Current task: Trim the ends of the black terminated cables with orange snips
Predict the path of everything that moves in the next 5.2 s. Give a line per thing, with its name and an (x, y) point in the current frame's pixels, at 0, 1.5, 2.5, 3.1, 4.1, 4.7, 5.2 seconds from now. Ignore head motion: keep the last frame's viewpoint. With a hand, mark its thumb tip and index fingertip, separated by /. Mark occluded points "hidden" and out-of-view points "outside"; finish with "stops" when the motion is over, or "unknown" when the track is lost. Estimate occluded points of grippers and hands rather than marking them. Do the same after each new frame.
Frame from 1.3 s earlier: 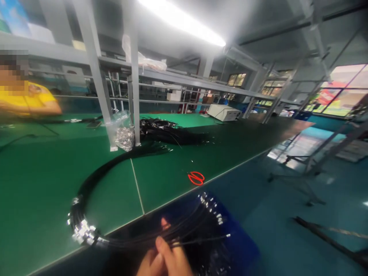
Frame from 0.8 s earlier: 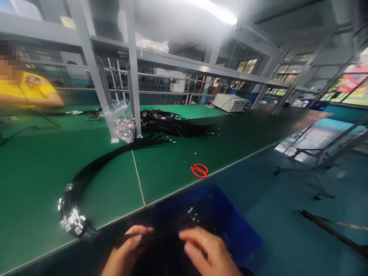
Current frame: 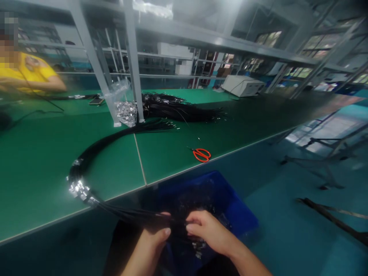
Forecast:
left hand: (172, 227)/(168, 215) (179, 218)/(178, 215) (170, 212)/(172, 207) (169, 211)/(171, 207) (168, 209)/(169, 204) (178, 217)/(175, 219) (179, 210)/(176, 215)
right hand: (189, 229)/(186, 232) (198, 225)/(204, 238) (196, 232)/(198, 241) (192, 238)/(199, 248) (196, 241)/(199, 258) (207, 243)/(204, 249) (206, 237)/(207, 244)

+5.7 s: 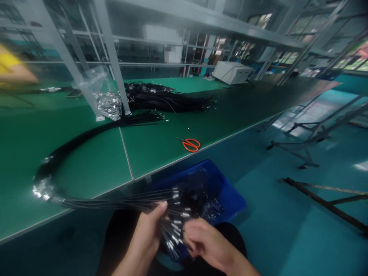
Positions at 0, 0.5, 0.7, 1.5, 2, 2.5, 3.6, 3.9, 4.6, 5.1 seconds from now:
bundle of black terminated cables: (43, 190) (41, 189) (40, 189) (40, 187) (43, 188) (39, 189) (44, 187) (39, 189) (14, 212) (48, 193)
left hand: (166, 200)/(163, 204) (168, 196)/(164, 199) (167, 194)/(163, 196) (166, 191)/(163, 192) (164, 191)/(161, 192) (165, 190)/(162, 190) (171, 193)/(176, 193) (125, 206)/(132, 190) (118, 194)/(125, 183) (129, 176)/(130, 173)
right hand: (187, 231)/(199, 244) (179, 222)/(186, 237) (192, 224)/(204, 242) (177, 220)/(176, 235) (178, 217)/(175, 226) (179, 220)/(178, 233) (182, 198)/(177, 196) (179, 192)/(178, 193) (193, 150)/(175, 157) (167, 163)/(163, 159)

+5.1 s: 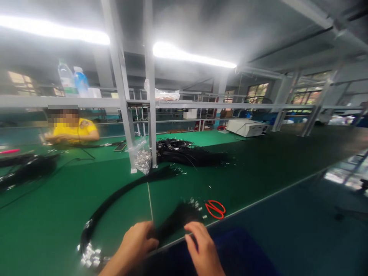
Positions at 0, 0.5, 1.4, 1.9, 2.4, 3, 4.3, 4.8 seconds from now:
bundle of black terminated cables: (91, 255) (99, 249) (119, 240) (127, 231) (134, 241) (156, 224) stops
orange snips: (214, 209) (214, 209) (212, 206) (244, 230) outside outside outside outside
left hand: (151, 245)/(152, 241) (160, 232)/(159, 234) (172, 236)/(175, 241) (175, 235)/(178, 235) (192, 252)/(196, 243) outside unknown
right hand: (191, 235)/(186, 228) (182, 246)/(173, 225) (209, 204)/(209, 200) (238, 222)/(233, 213) outside outside outside outside/(244, 275)

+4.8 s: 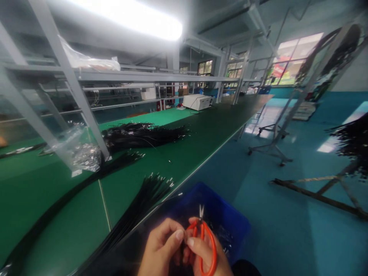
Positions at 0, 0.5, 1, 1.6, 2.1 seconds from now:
orange snips: (205, 242) (204, 242) (203, 238) (205, 233) (200, 239)
single black terminated cable: (183, 238) (183, 236) (178, 233) (181, 230) (180, 230)
left hand: (184, 229)/(184, 242) (184, 229)/(182, 236) (175, 225)/(175, 228) (181, 231)/(182, 239) (180, 231)/(180, 240)
right hand: (189, 235)/(191, 222) (189, 232)/(191, 220) (190, 229)/(191, 217) (190, 222)/(195, 210) (190, 225)/(197, 212)

